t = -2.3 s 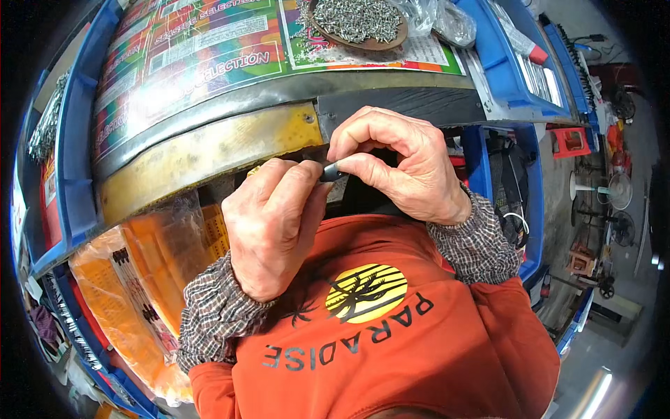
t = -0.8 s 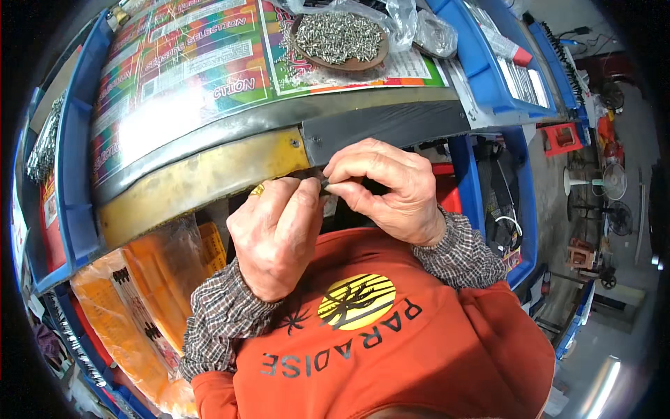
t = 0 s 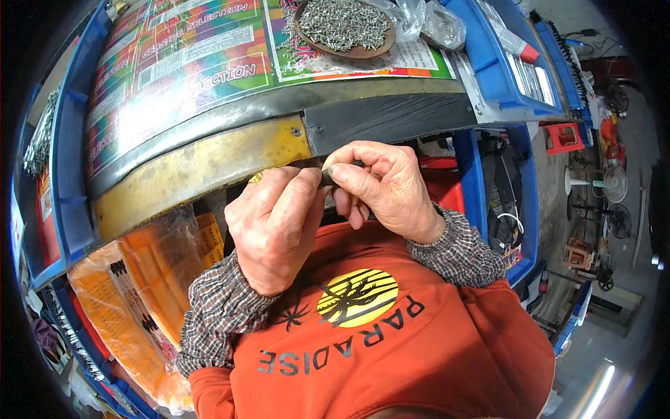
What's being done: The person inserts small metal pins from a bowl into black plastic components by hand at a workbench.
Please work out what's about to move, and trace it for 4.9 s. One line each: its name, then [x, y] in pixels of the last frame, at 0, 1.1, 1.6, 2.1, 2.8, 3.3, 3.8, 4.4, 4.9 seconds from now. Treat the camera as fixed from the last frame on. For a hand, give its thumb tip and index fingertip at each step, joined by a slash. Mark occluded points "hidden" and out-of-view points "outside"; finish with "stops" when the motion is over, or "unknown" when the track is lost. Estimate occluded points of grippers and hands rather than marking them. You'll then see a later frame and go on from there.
black plastic head with metal legs: [326, 178] [316, 161] [298, 156] [300, 160] [305, 166] [317, 172] [319, 177] stops
small metal pin: hidden hidden hidden hidden [368, 60] [331, 167] [327, 175] [327, 174] hidden
left hand: [309, 190]/[315, 172] [302, 179]/[304, 160] [282, 176]/[280, 159] [285, 178]/[283, 162] [292, 185]/[285, 171] [304, 189]/[298, 176] [308, 192]/[306, 177] [309, 192]/[306, 174] [312, 193]/[318, 175]
right hand: [331, 167]/[322, 174] [371, 101]/[377, 89] [369, 67]/[378, 49] [375, 61]/[376, 53] [375, 62]/[375, 57] [340, 168]/[345, 160] [336, 177]/[341, 169] [341, 173]/[340, 153] [322, 165]/[321, 182]

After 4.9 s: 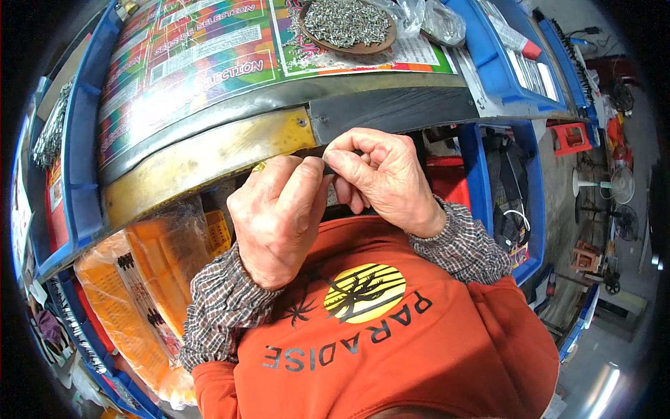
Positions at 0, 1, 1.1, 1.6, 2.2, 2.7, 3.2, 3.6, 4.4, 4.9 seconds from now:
black plastic head with metal legs: [327, 168] [188, 32] [184, 22] outside outside outside hidden hidden hidden hidden
left hand: [317, 182]/[322, 163] [183, 40]/[173, 39] [181, 30]/[171, 28] [179, 0]/outside outside outside outside [59, 119]/[58, 123] [78, 139]/[77, 137] [72, 152]/[72, 151]
right hand: [327, 154]/[326, 171] [345, 107]/[346, 98] [345, 110]/[346, 100] [347, 126]/[349, 114] [348, 148]/[353, 121] [347, 145]/[353, 120] [355, 125]/[355, 112] [362, 107]/[360, 102] [366, 94]/[365, 94] [366, 93]/[365, 94]

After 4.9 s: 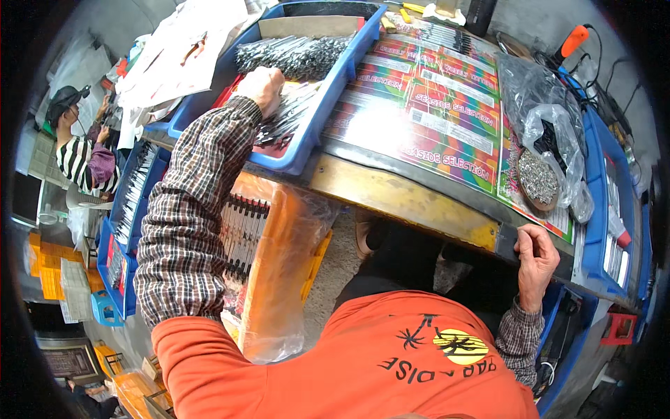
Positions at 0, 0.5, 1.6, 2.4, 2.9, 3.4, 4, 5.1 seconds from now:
silver metal compass leg: hidden hidden [378, 83] [446, 153] [453, 174] [464, 187] [513, 243] [501, 259]
silver metal compass leg: hidden hidden hidden hidden hidden [613, 248] [563, 266] [502, 266]
left hand: [273, 90]/[273, 89] [259, 84]/[264, 75] [373, 108]/[375, 105] [443, 168]/[448, 162] [453, 187]/[453, 183] [464, 197]/[463, 191] [512, 252]/[516, 239] [504, 260]/[505, 253]
right hand: [522, 231]/[520, 232] [534, 246]/[532, 245] [607, 240]/[608, 233] [604, 235]/[606, 226] [605, 234]/[605, 232] [610, 247]/[611, 251] [560, 265]/[561, 265] [494, 275]/[508, 240]

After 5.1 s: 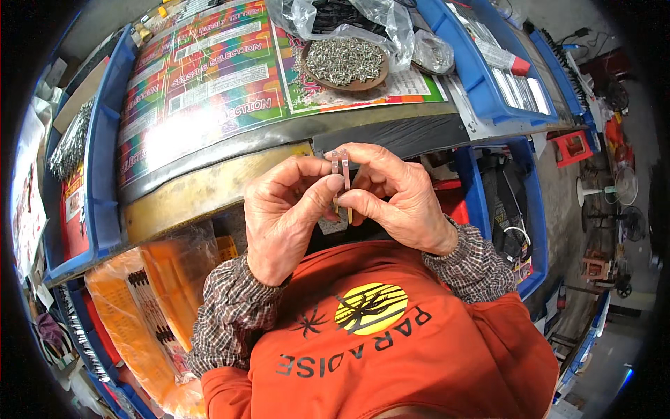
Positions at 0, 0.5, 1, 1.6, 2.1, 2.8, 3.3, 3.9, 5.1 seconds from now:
silver metal compass leg: [335, 180] [337, 181] [335, 173] [348, 182] [319, 165] [290, 161] [289, 160] [307, 168] [330, 209]
silver metal compass leg: [347, 184] [345, 185] [343, 176] [352, 183] [323, 169] [293, 164] [292, 164] [309, 173] [334, 210]
black plastic compass head: hidden hidden hidden hidden hidden hidden hidden [367, 111] [351, 191]
left hand: [336, 180]/[338, 169] [337, 183]/[343, 173] [337, 176]/[342, 166] [344, 199]/[346, 192] [321, 175]/[319, 161] [285, 166]/[285, 156] [285, 167]/[284, 155] [305, 177]/[305, 164] [329, 213]/[335, 198]
right hand: [343, 200]/[334, 152] [341, 197]/[333, 152] [337, 194]/[328, 145] [357, 183]/[352, 173] [349, 142]/[347, 135] [330, 19]/[328, 12] [327, 17]/[327, 10] [374, 116]/[365, 96] [358, 189]/[347, 173]

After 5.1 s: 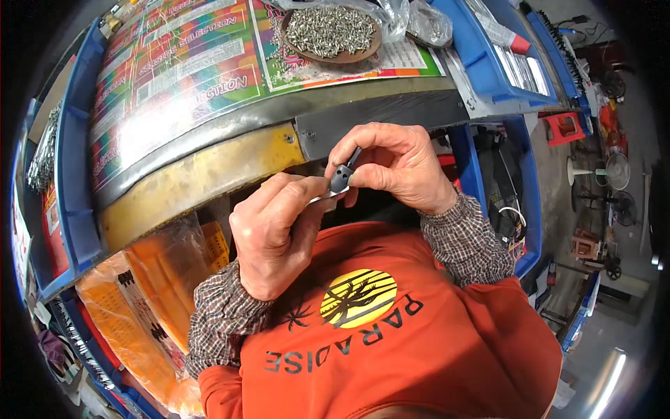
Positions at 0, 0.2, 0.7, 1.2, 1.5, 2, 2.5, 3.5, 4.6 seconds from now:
silver metal compass leg: [318, 198] [324, 213] [324, 220] [325, 224] hidden hidden hidden hidden hidden
silver metal compass leg: [322, 198] [328, 214] [327, 221] hidden hidden hidden hidden hidden hidden
black plastic compass head: [341, 177] [345, 196] [345, 207] [339, 215] [342, 220] [342, 220] [342, 221] [339, 206] [295, 166]
left hand: [317, 201]/[323, 186] [323, 218]/[332, 203] [325, 223]/[330, 210] [327, 227]/[324, 218] [330, 231]/[329, 221] [331, 230]/[327, 219] [330, 233]/[328, 223] [325, 220]/[323, 207] [280, 187]/[276, 168]
right hand: [349, 175]/[335, 157] [355, 193]/[342, 180] [352, 210]/[343, 195] [345, 220]/[340, 205] [347, 224]/[341, 213] [346, 223]/[343, 213] [348, 226]/[343, 215] [344, 214]/[339, 195] [357, 71]/[359, 57]

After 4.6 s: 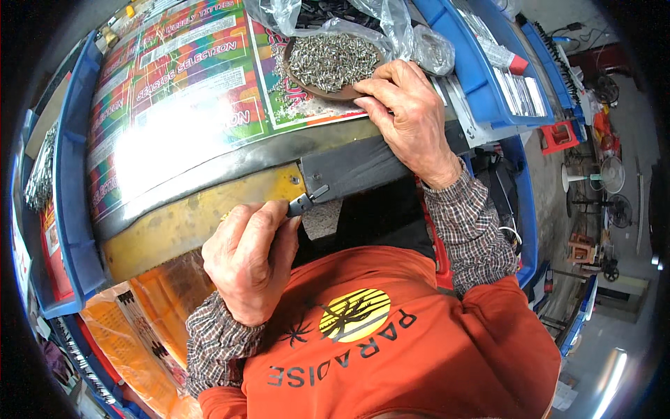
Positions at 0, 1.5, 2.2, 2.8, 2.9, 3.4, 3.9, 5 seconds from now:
black plastic compass head: [300, 204] [320, 225] [320, 221] [312, 205] [308, 200] [299, 198] [299, 199] [312, 215]
left hand: [285, 224]/[283, 207] [311, 238]/[310, 225] [313, 233]/[311, 220] [301, 219]/[301, 203] [294, 215]/[292, 200] [284, 214]/[281, 200] [287, 215]/[282, 202] [303, 231]/[298, 217]
right hand: [360, 103]/[363, 88] [330, 220]/[331, 211] [336, 219]/[334, 210] [366, 140]/[373, 126] [373, 113]/[379, 97] [362, 102]/[373, 77] [356, 97]/[366, 87] [325, 214]/[330, 205]

